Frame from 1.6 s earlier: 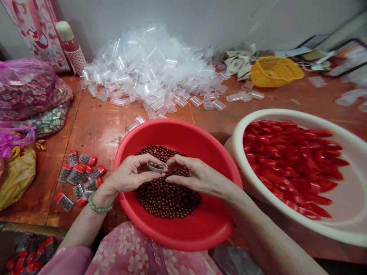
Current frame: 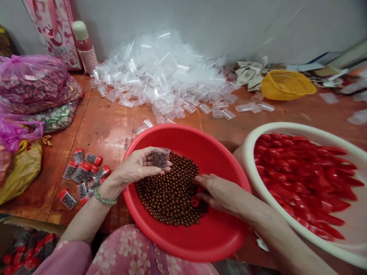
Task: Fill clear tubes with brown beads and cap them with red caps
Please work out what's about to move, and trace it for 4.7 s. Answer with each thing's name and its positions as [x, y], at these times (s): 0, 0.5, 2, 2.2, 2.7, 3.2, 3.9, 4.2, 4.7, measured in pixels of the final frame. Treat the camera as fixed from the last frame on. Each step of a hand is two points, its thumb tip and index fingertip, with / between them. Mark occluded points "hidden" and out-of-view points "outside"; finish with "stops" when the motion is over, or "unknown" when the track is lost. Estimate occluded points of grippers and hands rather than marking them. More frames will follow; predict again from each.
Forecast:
clear plastic tube: [160, 159] [156, 158] [164, 170] [165, 171] [162, 173] [160, 174] [156, 169] stops
red cap: [196, 201] [187, 181] hidden [188, 162] [165, 164] [165, 166] [163, 163] [161, 162] [160, 160]
left hand: [166, 173]/[168, 153] [169, 170]/[165, 161] [177, 181]/[175, 175] [181, 181]/[177, 177] [178, 185]/[174, 181] [175, 185]/[171, 184] [173, 177]/[170, 180] [171, 176]/[170, 178] [156, 147]/[166, 166]
right hand: [200, 191]/[195, 188] [186, 187]/[192, 197] [184, 192]/[169, 185] [188, 166]/[191, 156] [168, 167]/[166, 164] [167, 170]/[164, 168] [155, 178]/[157, 152] [153, 178]/[155, 153] [150, 179]/[155, 149]

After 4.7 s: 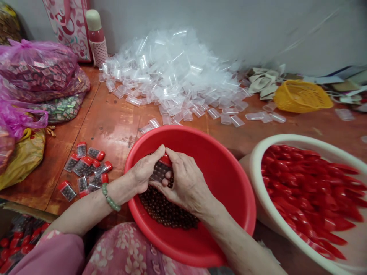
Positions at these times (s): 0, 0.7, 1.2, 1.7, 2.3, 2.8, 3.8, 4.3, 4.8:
clear plastic tube: [160, 171] [122, 181] [97, 187] [97, 187] [97, 187] [97, 187] [97, 187] [97, 187] hidden
red cap: [165, 160] [134, 176] [104, 191] stops
clear plastic tube: hidden hidden hidden hidden hidden [181, 175] [168, 150] [166, 165] [159, 171]
handful of brown beads: hidden hidden hidden hidden [176, 187] [215, 158] [182, 164] [191, 163] [224, 161]
left hand: [163, 146]/[171, 166] [133, 169]/[134, 183] [145, 133]/[149, 129] [152, 134]/[157, 130] [164, 124]/[158, 123] [201, 191]/[196, 187] [175, 148]/[170, 136] [174, 159]/[171, 159] [161, 170]/[160, 161]
right hand: [153, 178]/[163, 148] [155, 182]/[153, 161] [168, 175]/[169, 171] [150, 182]/[158, 173] [165, 177]/[162, 182] [228, 134]/[203, 144] [179, 145]/[172, 152] [185, 146]/[181, 154] [242, 133]/[216, 151]

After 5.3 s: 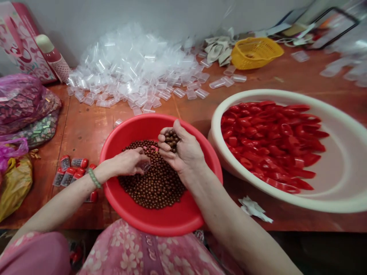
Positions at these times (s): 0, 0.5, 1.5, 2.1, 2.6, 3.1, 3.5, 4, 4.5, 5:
clear plastic tube: [145, 166] [155, 169] [145, 160] [142, 159] [135, 157] [131, 155] [130, 157] [129, 156] [129, 162] [129, 163]
red cap: hidden hidden hidden hidden hidden hidden hidden hidden [151, 160] [142, 155]
handful of brown beads: [171, 140] [160, 150] hidden hidden hidden hidden hidden hidden hidden hidden
handful of red caps: hidden hidden hidden hidden [241, 158] [176, 136] [149, 158] [136, 150] stops
left hand: [145, 173]/[149, 166] [159, 181]/[158, 176] [152, 169]/[157, 163] [150, 165]/[154, 159] [139, 165]/[147, 155] [136, 167]/[144, 150] [133, 164]/[143, 155] [136, 165]/[143, 158] [133, 166]/[140, 158] [145, 168]/[139, 163]
right hand: [178, 112]/[164, 133] [161, 123]/[152, 142] [208, 137]/[207, 140] [227, 154]/[227, 142] [238, 149]/[239, 149] [193, 141]/[196, 137] [160, 155]/[153, 145] [159, 165]/[152, 164] [151, 161]/[149, 162] [141, 148]/[144, 141]

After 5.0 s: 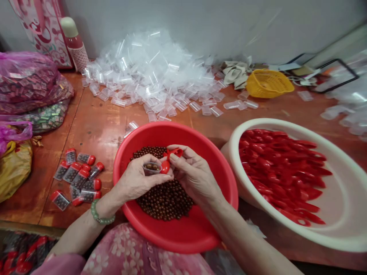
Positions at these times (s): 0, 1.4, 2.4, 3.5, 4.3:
red cap: [167, 163] [180, 163] [166, 165] [172, 167] [161, 162]
left hand: [171, 178]/[162, 171] [173, 181]/[167, 176] [167, 182]/[164, 180] [163, 183]/[166, 181] [164, 180]/[165, 176]
right hand: [170, 156]/[169, 149] [180, 165]/[178, 157] [167, 168]/[169, 164] [175, 174]/[173, 169] [162, 165]/[165, 161]

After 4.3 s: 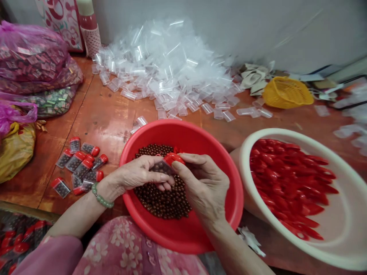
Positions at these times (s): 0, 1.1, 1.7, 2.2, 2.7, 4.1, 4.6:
clear plastic tube: [162, 168] [160, 169] [152, 180] hidden hidden [78, 169] [78, 169]
red cap: [174, 160] [166, 162] [151, 165] hidden hidden [84, 162] [84, 162]
clear plastic tube: [142, 121] [142, 121] [142, 121] [142, 121] hidden [162, 147] [173, 147]
clear plastic tube: [135, 129] [135, 129] [135, 129] [135, 129] hidden hidden [169, 172]
left hand: [178, 179]/[176, 175] [177, 171]/[169, 180] [154, 166]/[153, 179] [89, 147]/[86, 144] [147, 127]/[149, 124] [164, 147]/[162, 141] [175, 170]/[170, 153]
right hand: [174, 163]/[178, 159] [155, 177]/[163, 154] [143, 190]/[141, 171] [168, 173]/[162, 170] [161, 166]/[153, 167] [164, 158]/[158, 140] [169, 181]/[160, 166]

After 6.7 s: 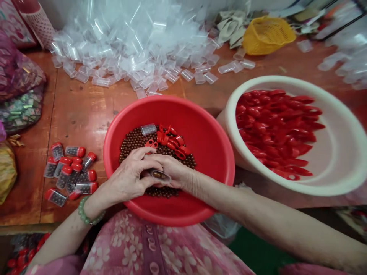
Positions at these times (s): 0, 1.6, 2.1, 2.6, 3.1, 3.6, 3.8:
clear plastic tube: [159, 176] [141, 154] [139, 158] [136, 154] [139, 153] [136, 155] [140, 161]
red cap: hidden hidden [149, 141] [158, 165] [163, 158] [164, 171] [167, 178]
left hand: [158, 179]/[163, 174] [150, 159]/[151, 152] [150, 163]/[150, 155] [154, 158]/[145, 153] [156, 159]/[148, 155] [154, 165]/[149, 156] [158, 173]/[152, 163]
right hand: [144, 164]/[145, 168] [151, 150]/[147, 152] [149, 146]/[151, 150] [152, 171]/[148, 169] [161, 162]/[162, 156] [170, 179]/[167, 171] [175, 187]/[173, 178]

